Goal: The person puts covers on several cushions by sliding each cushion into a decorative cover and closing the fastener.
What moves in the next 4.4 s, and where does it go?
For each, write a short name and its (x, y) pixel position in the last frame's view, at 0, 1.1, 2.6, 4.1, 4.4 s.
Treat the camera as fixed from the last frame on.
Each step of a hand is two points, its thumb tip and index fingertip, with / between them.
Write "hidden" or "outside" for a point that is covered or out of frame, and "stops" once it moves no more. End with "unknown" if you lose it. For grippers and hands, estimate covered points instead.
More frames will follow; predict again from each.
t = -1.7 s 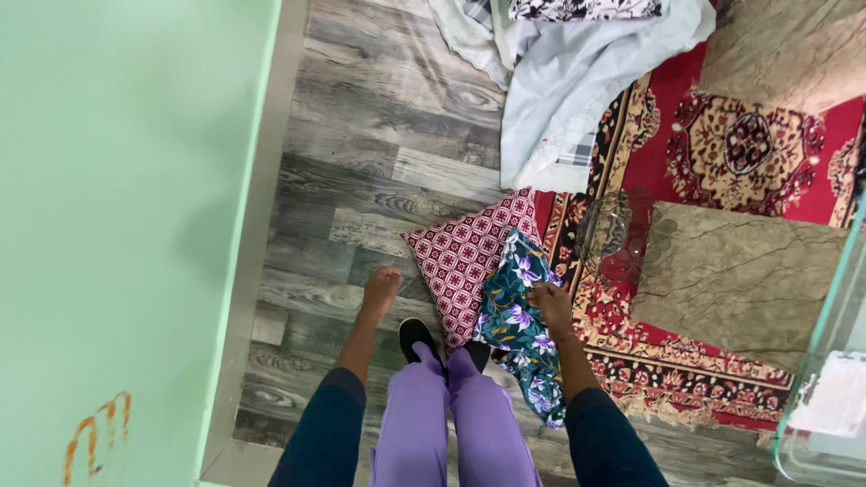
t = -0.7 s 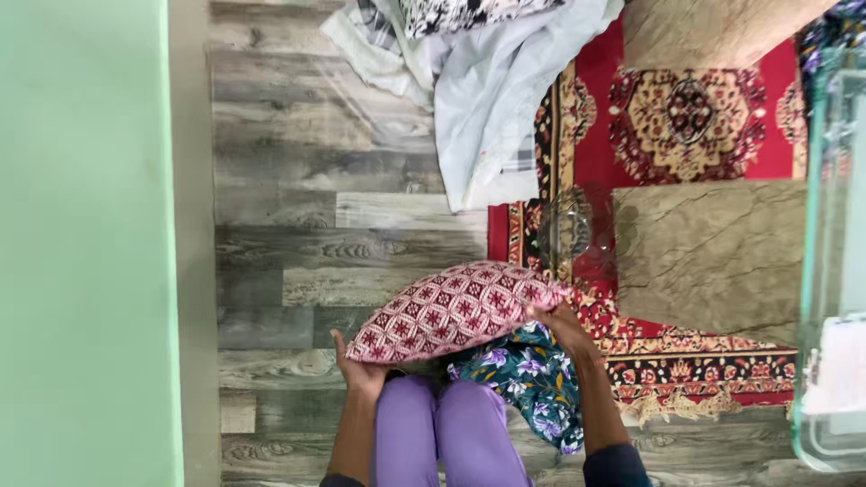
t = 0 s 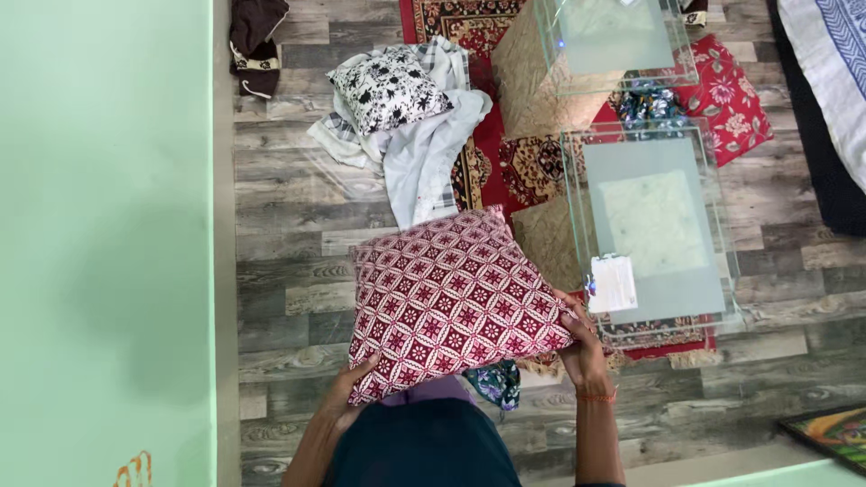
maroon and white geometric-patterned cushion: (449, 300) (411, 345) (381, 418) (379, 307) (343, 325)
left hand: (375, 358)/(383, 350) (346, 412)/(359, 402) (314, 322)/(337, 282) (283, 320)/(306, 295) (254, 351)/(269, 311)
right hand: (565, 321)/(557, 295) (462, 263)/(475, 240) (400, 463)/(410, 425) (266, 436)/(270, 377) (453, 313)/(472, 263)

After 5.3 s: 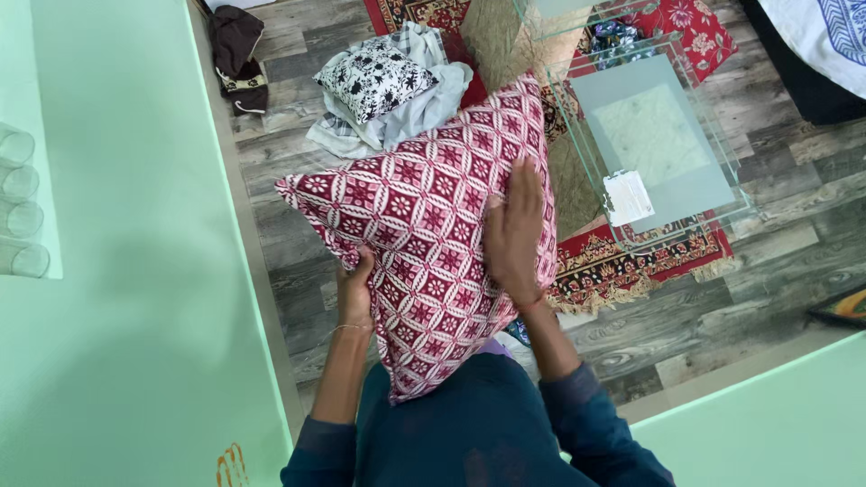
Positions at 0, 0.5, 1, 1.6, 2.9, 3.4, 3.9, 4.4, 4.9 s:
maroon and white geometric-patterned cushion: (430, 227) (405, 185) (397, 182) (439, 184) (431, 285) (462, 296) (474, 270) (506, 250) (500, 284)
left hand: (374, 252)/(366, 227) (307, 240)/(332, 221) (296, 243)/(322, 223) (331, 265)/(324, 263) (329, 241)/(319, 202) (438, 281)/(436, 242) (410, 323)/(426, 276) (415, 229)/(413, 193) (396, 211)/(394, 182)
right hand: (495, 197)/(520, 159) (564, 171)/(577, 141) (517, 229)/(541, 184) (547, 211)/(559, 184) (515, 254)/(497, 246) (482, 230)/(453, 188) (542, 278)/(522, 266) (546, 283)/(551, 248) (535, 330)/(546, 278)

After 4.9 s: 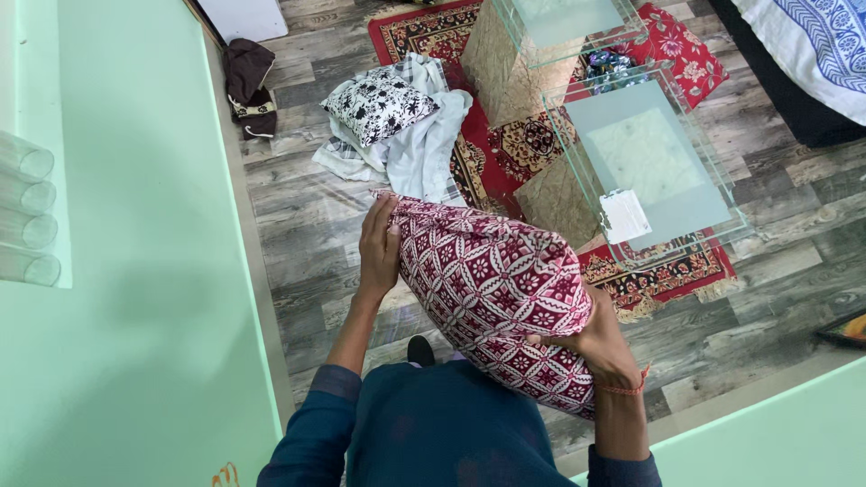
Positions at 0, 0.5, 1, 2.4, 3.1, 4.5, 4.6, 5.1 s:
maroon and white geometric-patterned cushion: (494, 295) (502, 282) (487, 266) (495, 280) (732, 371) outside outside outside
left hand: (394, 225)/(393, 199) (395, 274)/(398, 263) (432, 280)/(424, 265) (442, 290)/(416, 253) (600, 299)/(595, 311) outside outside outside
right hand: (528, 339)/(538, 289) (587, 282)/(592, 246) (454, 257)/(475, 210) (573, 298)/(558, 295) (862, 461)/(821, 429) outside outside outside

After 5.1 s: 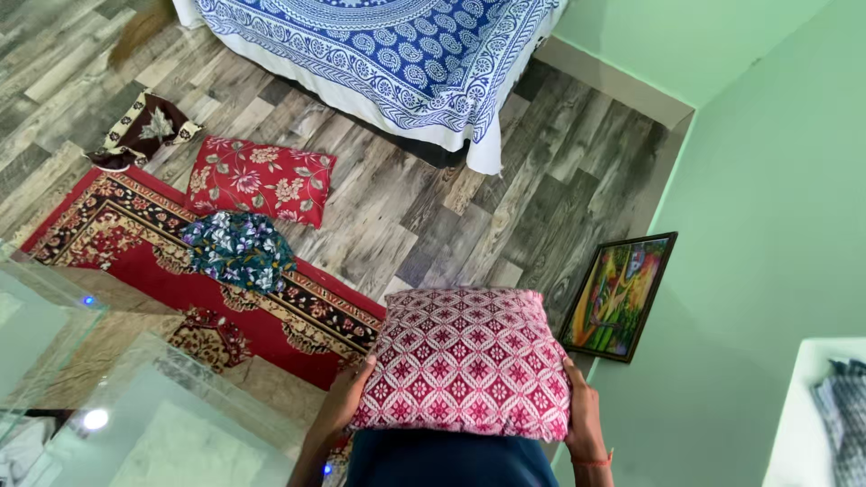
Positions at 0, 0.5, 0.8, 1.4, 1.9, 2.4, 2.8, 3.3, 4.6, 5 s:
maroon and white geometric-patterned cushion: (464, 363) (465, 239) (452, 170) (462, 75) (492, 23) (481, 25) (478, 15) (475, 40) (456, 31) (456, 31)
left hand: (371, 353)/(378, 373) (383, 222)/(390, 240) (375, 144)/(375, 166) (393, 33)/(395, 57) (419, 9)/(429, 27) (418, 14)/(424, 34) (420, 17)/(419, 29) (446, 50)/(435, 59) (352, 136)/(356, 148) (419, 151)/(426, 162)
right hand: (568, 359)/(552, 357) (558, 203)/(541, 210) (536, 125)/(521, 139) (539, 18)/(526, 38) outside outside outside (522, 5)/outside (367, 31)/(364, 37) (376, 62)/(377, 71)

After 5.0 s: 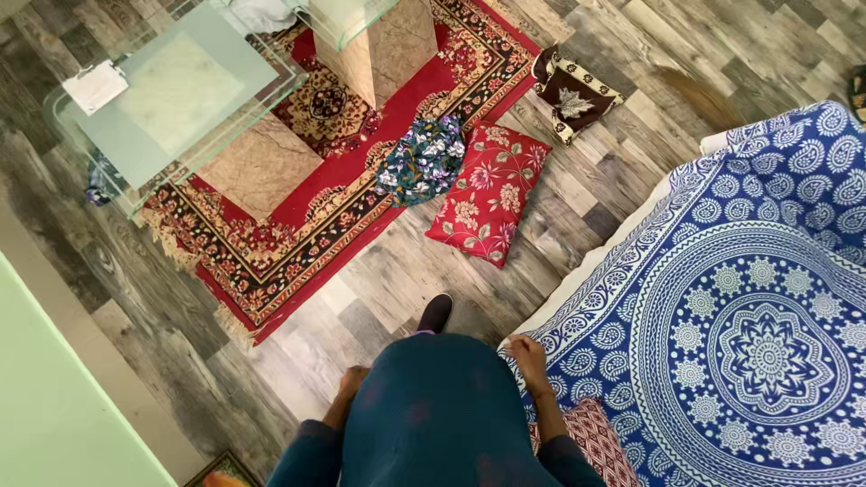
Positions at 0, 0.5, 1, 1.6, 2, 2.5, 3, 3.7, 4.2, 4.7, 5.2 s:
brown cushion cover with cream leaf design: (574, 95) (574, 95) (574, 95) (574, 95) (574, 95) (574, 95) (574, 95) (574, 95) (574, 95) (575, 90) (594, 61)
left hand: (379, 356)/(373, 360) (390, 373)/(388, 378) (407, 359)/(400, 361) (423, 331)/(421, 339) (454, 257)/(448, 267) (492, 176)/(488, 185) (597, 148)/(591, 154) (615, 106)/(613, 119) (573, 84)/(569, 91) (555, 138)/(552, 142) (556, 97)/(546, 103)
right hand: (514, 335)/(508, 333) (507, 380)/(499, 384) (525, 392)/(520, 404) (533, 391)/(527, 398) (558, 320)/(551, 324) (618, 248)/(610, 247) (721, 193)/(711, 199) (675, 108)/(671, 118) (657, 66)/(656, 73) (620, 89)/(623, 88) (648, 72)/(649, 74)

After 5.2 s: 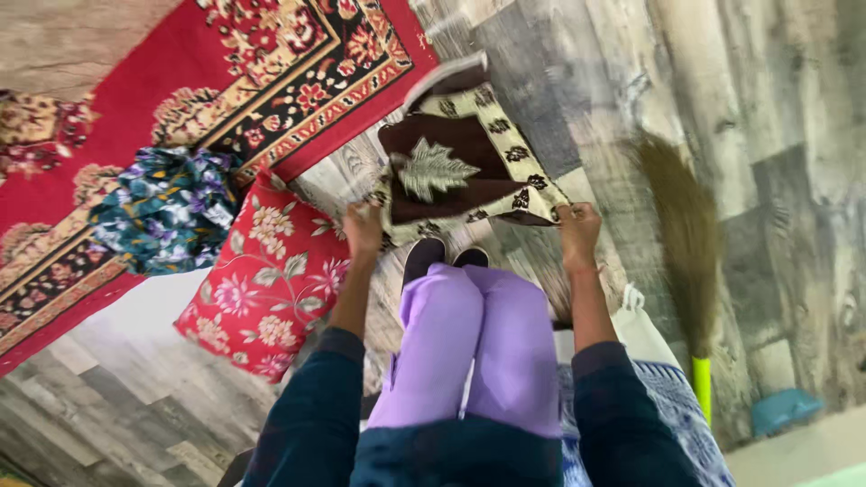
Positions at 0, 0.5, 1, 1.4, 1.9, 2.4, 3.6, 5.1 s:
brown cushion cover with cream leaf design: (457, 162) (466, 363) outside outside outside outside outside outside
left hand: (375, 203)/(361, 202) (292, 416)/(311, 396) outside outside outside outside outside outside
right hand: (557, 207)/(558, 214) (646, 426)/(648, 418) (537, 463)/(533, 451) outside outside outside outside outside

